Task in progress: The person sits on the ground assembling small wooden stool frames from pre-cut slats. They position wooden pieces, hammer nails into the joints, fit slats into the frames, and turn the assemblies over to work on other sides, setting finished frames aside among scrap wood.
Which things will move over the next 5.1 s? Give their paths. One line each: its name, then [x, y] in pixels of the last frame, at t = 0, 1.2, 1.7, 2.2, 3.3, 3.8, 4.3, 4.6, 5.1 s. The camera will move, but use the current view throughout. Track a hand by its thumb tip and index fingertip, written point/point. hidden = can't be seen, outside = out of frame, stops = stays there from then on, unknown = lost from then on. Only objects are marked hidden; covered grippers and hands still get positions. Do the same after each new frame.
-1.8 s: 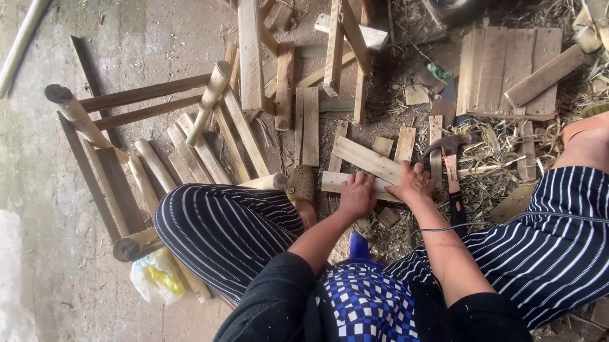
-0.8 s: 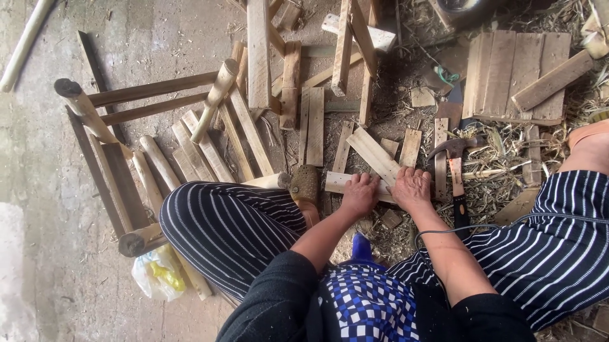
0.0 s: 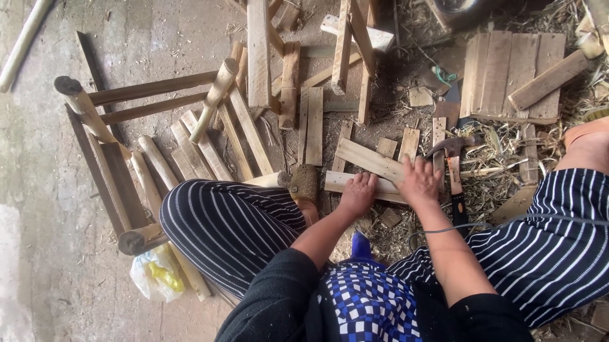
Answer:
claw hammer with black grip: [455, 180] [448, 182] [448, 176] [447, 191] [423, 188] [410, 188] [405, 182] [420, 160] [436, 147]
flat wooden slat: [373, 161] [374, 176] [382, 185] [380, 190] [385, 190] [382, 192] [380, 188] [388, 180] [379, 185]
wooden slat frame with crosspieces: [372, 186] [396, 188] [406, 194] [405, 193] [406, 186] [399, 185] [398, 179] [406, 171] [397, 176]
left hand: [371, 197]/[372, 178] [399, 211]/[383, 195] [376, 182]/[373, 166] [403, 162]/[402, 146] [375, 151]/[375, 148] [375, 157]/[372, 150] [373, 145]/[370, 145] [380, 141]/[379, 138] [369, 146]/[366, 143]
right hand: [397, 181]/[406, 155] [446, 193]/[455, 189] [436, 175]/[439, 173] [433, 200]/[438, 195] [419, 196]/[426, 187] [406, 199]/[413, 186] [396, 193]/[403, 183] [412, 165]/[421, 151] [428, 151]/[438, 137]

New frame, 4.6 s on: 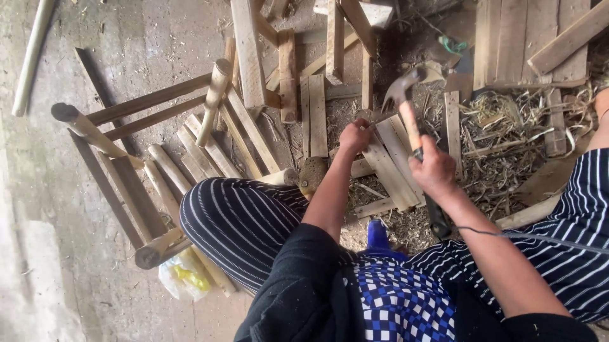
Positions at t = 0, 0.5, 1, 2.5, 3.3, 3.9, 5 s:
claw hammer with black grip: [418, 150] [433, 137] [405, 166] [392, 158] [401, 159] [397, 166] [427, 157]
wooden slat frame with crosspieces: [405, 161] [396, 167] [394, 169] [403, 165] [407, 177] [409, 177] [395, 158]
left hand: [376, 132]/[375, 129] [365, 138]/[362, 135] [358, 150]/[356, 138] [362, 143]/[359, 124] [356, 147]/[354, 139] [359, 151]/[352, 153] [341, 151]/[339, 153]
right hand: [410, 156]/[418, 141] [425, 141]/[436, 127] [403, 174]/[402, 159] [385, 162]/[390, 152] [394, 162]/[394, 156] [396, 172]/[394, 168] [415, 161]/[416, 144]

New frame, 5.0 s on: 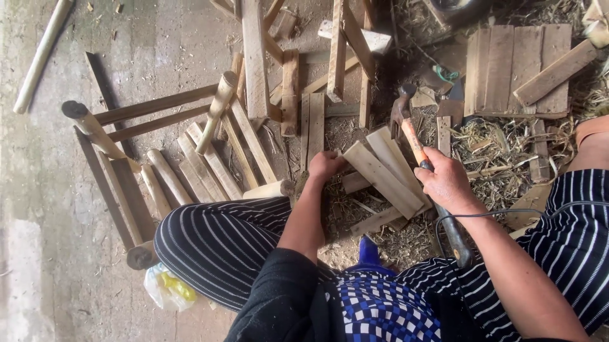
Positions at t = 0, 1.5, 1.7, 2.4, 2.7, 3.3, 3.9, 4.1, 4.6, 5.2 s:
claw hammer with black grip: [427, 169] [395, 182] [392, 181] [383, 188] [382, 188] [379, 179] [378, 186] [379, 189] [377, 188] [374, 194]
flat wooden slat: [383, 180] [375, 164] [374, 164] [378, 164] [375, 165] stops
wooden slat frame with crosspieces: [398, 169] [368, 144] [368, 145] [367, 144] [361, 146] stops
left hand: [344, 161]/[342, 162] [353, 184]/[349, 165] [350, 183]/[350, 164] [353, 184]/[350, 164] [360, 190]/[351, 151] stops
right hand: [416, 172]/[417, 156] [389, 188]/[390, 170] [386, 188]/[387, 170] [380, 196]/[381, 176] [378, 193]/[379, 175] [369, 178]/[372, 173] [368, 185]/[370, 181] [369, 189]/[374, 180] [368, 188]/[369, 187] [362, 197]/[370, 190]

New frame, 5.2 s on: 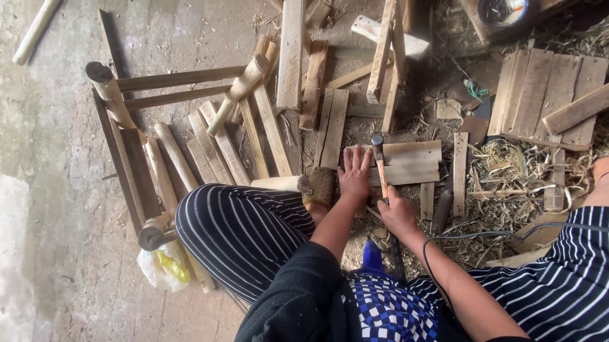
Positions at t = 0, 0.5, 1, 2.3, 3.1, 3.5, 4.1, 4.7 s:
claw hammer with black grip: [386, 199] [387, 198] [399, 189] [455, 193] [478, 218] stops
flat wooden slat: [396, 174] [396, 174] [397, 175] [393, 175] [522, 156] [532, 169] [476, 129] [494, 136]
wooden slat frame with crosspieces: [395, 154] [395, 153] [394, 149] [424, 219] stops
left hand: [375, 193]/[367, 150] [376, 193]/[367, 151] [377, 193]/[368, 149] [374, 181]/[369, 173] [471, 186]/[469, 170] [483, 181]/[478, 169] [451, 159]/[461, 151] [458, 128]/[482, 148]
right hand: [376, 202]/[384, 196] [378, 198]/[386, 195] [389, 186]/[390, 185] [453, 194]/[466, 178] [530, 174]/[512, 160] [516, 177]/[499, 174] [467, 184]/[472, 163] [491, 165]/[484, 169]

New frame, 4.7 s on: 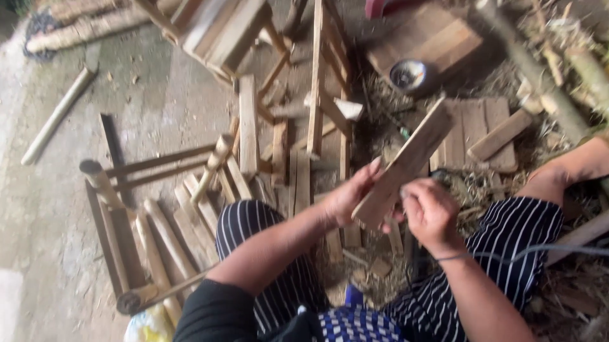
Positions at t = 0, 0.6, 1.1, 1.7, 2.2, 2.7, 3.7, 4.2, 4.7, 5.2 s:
claw hammer with black grip: [411, 245] [411, 245] [411, 245] [411, 245] [411, 245] [411, 245] [411, 245] [411, 245] [424, 220] [425, 218]
flat wooden slat: [403, 163] [404, 123] [397, 122] [403, 162] [332, 114] [289, 101] [270, 151] [313, 180] [349, 214] [353, 207]
wooden slat frame with crosspieces: [349, 231] [349, 231] [349, 231] [349, 231] [368, 187] [370, 186] [510, 178] [504, 183] [496, 188] [496, 188]
left hand: [373, 160]/[403, 175] [378, 164]/[384, 163] [375, 160]/[379, 146] [394, 196]/[393, 181] [338, 156]/[335, 149] [294, 128]/[291, 122] [277, 166]/[276, 163] [321, 198]/[318, 177] [351, 213]/[346, 212] [352, 215]/[353, 215]
right hand: [407, 186]/[403, 190] [405, 175]/[414, 168] [415, 164]/[420, 155] [407, 178]/[407, 177] [382, 203]/[385, 179] [397, 192]/[388, 171] [495, 204]/[528, 212] [481, 211]/[511, 205] [414, 235]/[432, 229] [418, 238]/[435, 227]

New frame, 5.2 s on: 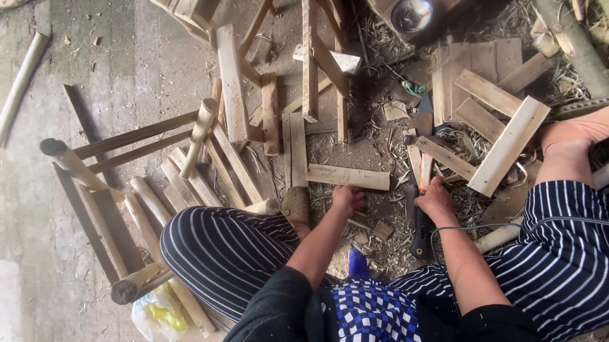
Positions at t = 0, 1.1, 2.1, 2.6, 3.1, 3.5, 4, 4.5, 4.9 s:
claw hammer with black grip: [424, 182] [415, 166] [400, 181] [390, 187] [389, 188] [394, 180] [393, 176] [391, 175] [388, 180]
flat wooden slat: [348, 177] [352, 180] [359, 172] [359, 178] [360, 180] [361, 176] [362, 172] [363, 173] [359, 177]
left hand: [349, 184]/[349, 184] [346, 188]/[337, 171] [345, 184]/[341, 180] [351, 190]/[344, 192] stops
right hand: [417, 201]/[433, 188] [412, 173]/[417, 163] [400, 180]/[405, 192] [392, 192]/[396, 200] [393, 195]/[396, 199] [398, 188]/[400, 187] [396, 183]/[400, 188] [396, 182]/[400, 184] [391, 187]/[395, 191]

